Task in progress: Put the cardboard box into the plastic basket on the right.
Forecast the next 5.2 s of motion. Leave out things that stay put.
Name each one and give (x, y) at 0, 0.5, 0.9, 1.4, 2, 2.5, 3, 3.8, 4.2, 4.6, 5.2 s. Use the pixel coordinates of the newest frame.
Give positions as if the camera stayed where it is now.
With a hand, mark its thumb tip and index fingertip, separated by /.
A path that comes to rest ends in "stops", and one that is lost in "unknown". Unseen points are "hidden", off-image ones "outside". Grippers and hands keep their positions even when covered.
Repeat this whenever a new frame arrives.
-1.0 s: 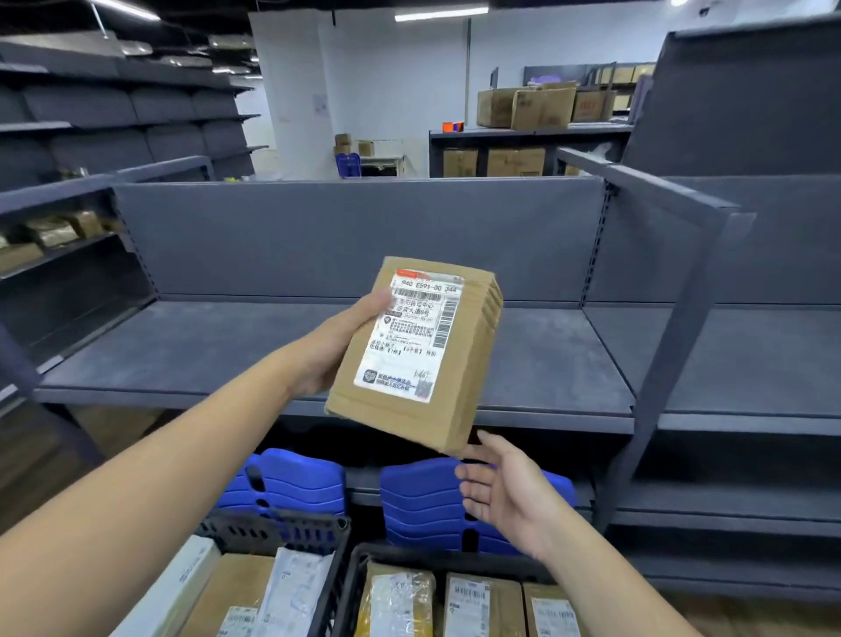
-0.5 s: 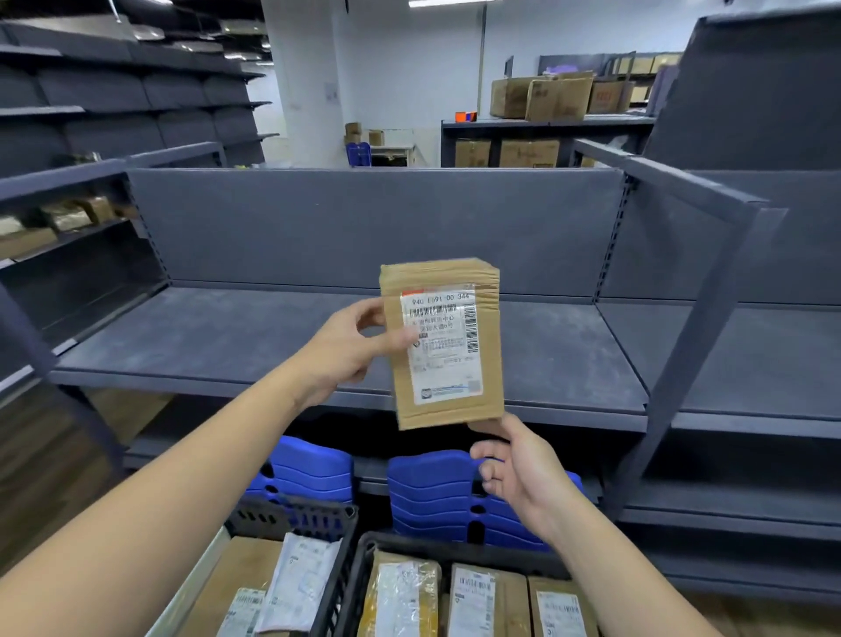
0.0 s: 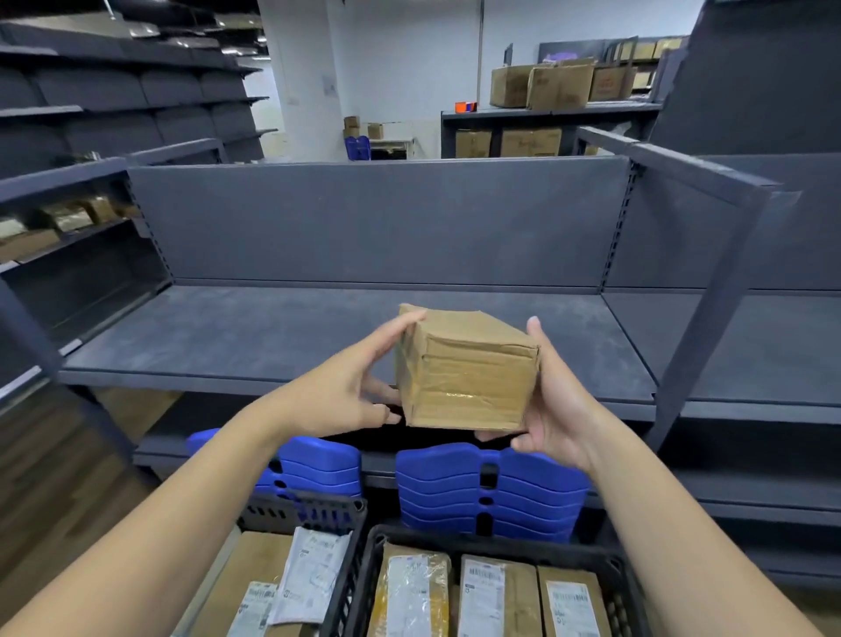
brown cardboard box with white shipping label: (468, 369) (438, 369) (440, 404) (434, 359) (424, 355) (408, 384) (421, 364) (446, 326) (346, 273) (383, 315) (445, 501)
left hand: (389, 410)/(430, 319) (383, 362)/(407, 376) (380, 374)/(414, 370) (389, 397)/(391, 354) (392, 389)/(370, 360) (341, 337)/(339, 326) unknown
right hand: (529, 323)/(467, 368) (481, 414)/(467, 346) (514, 341)/(468, 358) (472, 400)/(479, 351) (482, 403)/(474, 381) (471, 425)/(462, 399) (531, 429)/(502, 421) (491, 440)/(476, 430) (482, 445)/(464, 431) (485, 447)/(475, 436) (480, 558)/(475, 502)

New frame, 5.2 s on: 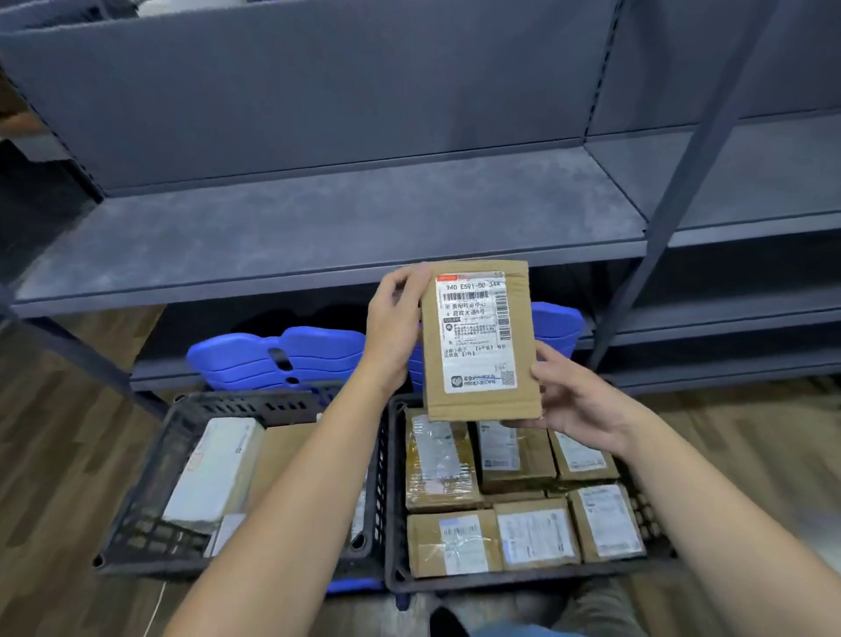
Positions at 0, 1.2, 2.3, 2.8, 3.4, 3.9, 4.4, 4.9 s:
brown cardboard box with white shipping label: (480, 340) (522, 363) (457, 531) (465, 533) (460, 535) stops
left hand: (424, 266)/(430, 277) (471, 342)/(470, 353) (440, 479)/(445, 507) (441, 475)/(423, 486) (437, 482)/(430, 487) (447, 546)/(431, 474) (449, 576)/(425, 488) (446, 566)/(422, 496)
right hand: (525, 373)/(502, 341) (580, 364)/(559, 364) (485, 495)/(484, 494) (474, 495)/(481, 491) (473, 495)/(476, 495) (474, 510)/(482, 499) (471, 533)/(478, 477) (473, 551)/(476, 503)

